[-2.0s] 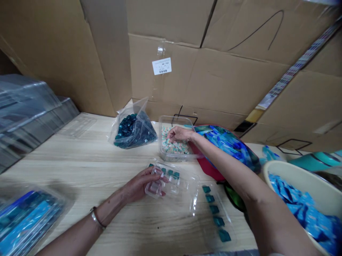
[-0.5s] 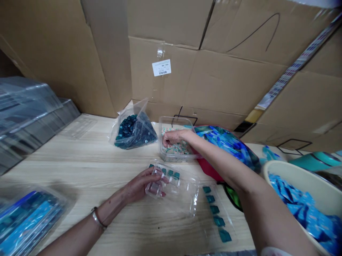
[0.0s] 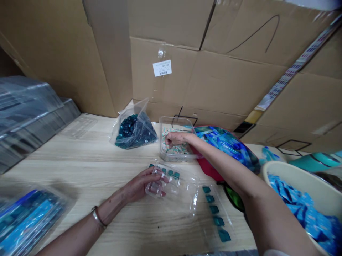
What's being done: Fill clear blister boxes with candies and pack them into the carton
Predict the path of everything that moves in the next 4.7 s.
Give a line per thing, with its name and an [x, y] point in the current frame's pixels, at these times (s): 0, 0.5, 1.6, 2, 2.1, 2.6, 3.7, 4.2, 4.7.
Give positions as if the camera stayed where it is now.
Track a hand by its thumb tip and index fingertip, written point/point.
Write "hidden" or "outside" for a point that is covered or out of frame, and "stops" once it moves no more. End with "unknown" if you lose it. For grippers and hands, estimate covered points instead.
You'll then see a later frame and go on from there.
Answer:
clear plastic blister tray: [172, 188] [171, 187] [171, 189] [171, 189] [171, 189] [172, 189] [177, 204] outside outside
bunch of small white and teal candies: hidden hidden hidden hidden hidden hidden [166, 202] outside outside
left hand: [160, 176]/[163, 174] [160, 176]/[164, 175] [161, 176]/[164, 175] [161, 177]/[164, 175] [161, 176]/[164, 174] [161, 176]/[164, 174] [158, 187]/[165, 188] [139, 236]/[151, 232] [142, 255]/[152, 252]
right hand: [171, 148]/[169, 147] [167, 144]/[168, 141] [162, 146]/[162, 144] [168, 145]/[164, 144] [168, 145]/[164, 144] [165, 147]/[163, 144] [171, 211]/[170, 189] [151, 255]/[146, 250] outside

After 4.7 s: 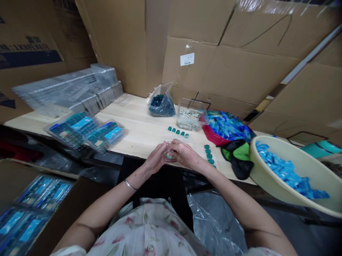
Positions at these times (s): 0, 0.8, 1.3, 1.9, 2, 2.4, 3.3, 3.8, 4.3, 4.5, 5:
clear plastic blister tray: [175, 154] [173, 153] [171, 153] [171, 152] [171, 151] [170, 151] stops
bunch of small white and teal candies: [169, 155] [166, 153] [164, 153] [164, 154] [165, 153] [163, 154] stops
left hand: [168, 143]/[172, 146] [165, 143]/[168, 144] [162, 143]/[166, 144] [163, 143]/[168, 144] [161, 142]/[167, 143] [161, 141]/[166, 142] [159, 140]/[164, 140] [158, 140]/[163, 140] [158, 140]/[163, 139] [158, 140]/[164, 140] [160, 141]/[166, 141]
right hand: [171, 153]/[167, 155] [168, 154]/[168, 156] [168, 155]/[163, 152] [168, 156]/[162, 155] [171, 152]/[164, 149] [166, 154]/[162, 154] [167, 152]/[164, 152] [167, 151]/[162, 151] [167, 149]/[166, 150] [167, 149]/[167, 149] [164, 151]/[161, 152]

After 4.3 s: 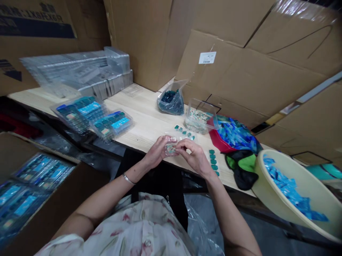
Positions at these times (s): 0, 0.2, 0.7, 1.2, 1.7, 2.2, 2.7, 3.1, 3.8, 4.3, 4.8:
clear plastic blister tray: [178, 148] [178, 147] [178, 148] [177, 149] [180, 141] [183, 144] [191, 150] [199, 158] [199, 159] [197, 153] [157, 149]
bunch of small white and teal candies: [170, 149] [171, 150] [170, 151] [170, 153] [171, 144] [172, 147] [177, 150] [184, 156] [185, 158] [183, 156] [147, 155]
slim blue candy tube: hidden hidden hidden hidden hidden hidden [222, 129] [199, 147] [199, 147] [192, 140] [153, 138]
light blue candy sachet: hidden hidden hidden hidden hidden hidden hidden hidden hidden [226, 152] [163, 150]
left hand: [167, 138]/[172, 138] [168, 138]/[173, 139] [169, 139]/[175, 140] [170, 141]/[175, 143] [172, 133]/[175, 135] [175, 137]/[178, 137] [180, 141]/[182, 141] [187, 147]/[189, 146] [189, 151]/[191, 149] [184, 145]/[186, 144] [147, 145]/[151, 144]
right hand: [177, 149]/[175, 150] [176, 148]/[176, 149] [172, 151]/[168, 151] [172, 151]/[170, 151] [198, 113]/[194, 113] [238, 137]/[235, 136] [228, 137]/[224, 135] [209, 150]/[204, 149] [263, 166]/[267, 171] [245, 153]/[241, 153] [193, 144]/[191, 144]

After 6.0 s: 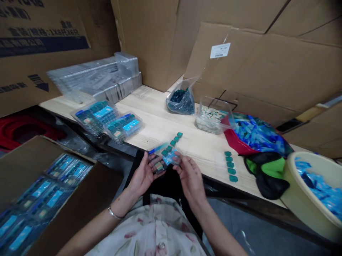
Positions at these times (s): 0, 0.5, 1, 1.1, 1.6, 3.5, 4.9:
clear plastic blister tray: [163, 159] [164, 157] [164, 158] [165, 158] [154, 153] [125, 124] [125, 124]
clear plastic blister tray: [141, 93] [141, 93] [141, 93] [141, 93] [141, 93] [141, 93] [200, 142]
clear strip of five green candies: [173, 144] [169, 151] [165, 150] [164, 152] [154, 147] [122, 119] [122, 119]
bunch of small white and teal candies: [159, 166] [157, 166] [155, 166] [153, 165] [142, 164] [116, 131] [116, 131]
slim blue candy tube: [157, 149] [158, 148] [159, 148] [158, 149] [152, 142] [118, 118] hidden
light blue candy sachet: [170, 158] [170, 158] [170, 158] [170, 159] [162, 156] [129, 124] [129, 124]
left hand: [147, 153]/[156, 155] [155, 157]/[156, 155] [149, 153]/[158, 153] [155, 158]/[156, 155] [142, 153]/[144, 147] [150, 151]/[150, 156] [200, 127]/[199, 126]
right hand: [185, 157]/[183, 158] [164, 169]/[161, 169] [172, 162]/[167, 166] [171, 163]/[167, 170] [169, 144]/[167, 140] [145, 101]/[141, 99] [237, 119]/[230, 118]

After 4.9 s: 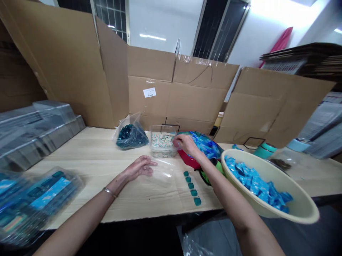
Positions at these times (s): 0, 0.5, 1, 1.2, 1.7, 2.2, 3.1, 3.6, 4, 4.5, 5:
right hand: [179, 142]/[174, 142] [165, 137]/[163, 137] [162, 138]/[162, 137] [162, 138]/[162, 137] [163, 135]/[161, 135] [160, 135]/[158, 135] [159, 134]/[159, 136] [159, 134]/[158, 136] [160, 136]/[158, 135] [161, 137]/[159, 137] [161, 139]/[159, 139]

